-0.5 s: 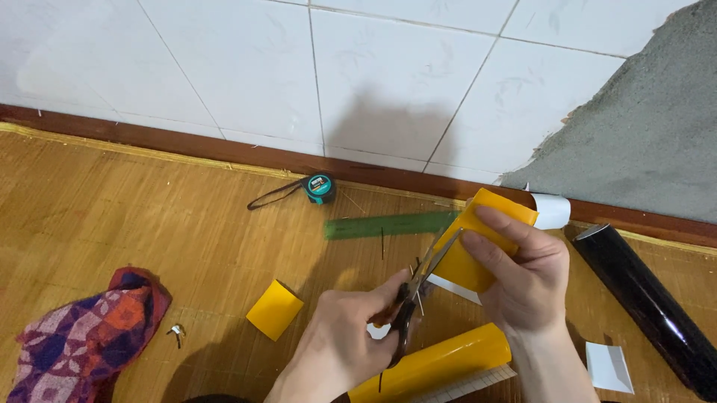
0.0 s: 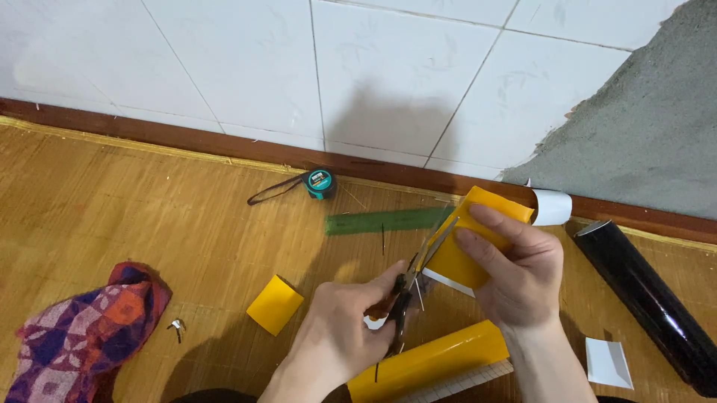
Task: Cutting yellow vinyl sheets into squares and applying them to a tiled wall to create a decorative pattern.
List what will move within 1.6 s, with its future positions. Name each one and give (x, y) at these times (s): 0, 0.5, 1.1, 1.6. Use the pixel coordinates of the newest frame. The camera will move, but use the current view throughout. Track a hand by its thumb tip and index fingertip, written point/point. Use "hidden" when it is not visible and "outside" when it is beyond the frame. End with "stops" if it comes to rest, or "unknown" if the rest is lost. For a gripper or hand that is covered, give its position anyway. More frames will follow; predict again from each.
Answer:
yellow vinyl square: (476, 238) (469, 239) (462, 237) (460, 239)
right hand: (468, 244)/(476, 214) (461, 245)/(466, 215) (457, 244)/(468, 231) (449, 247)/(459, 236)

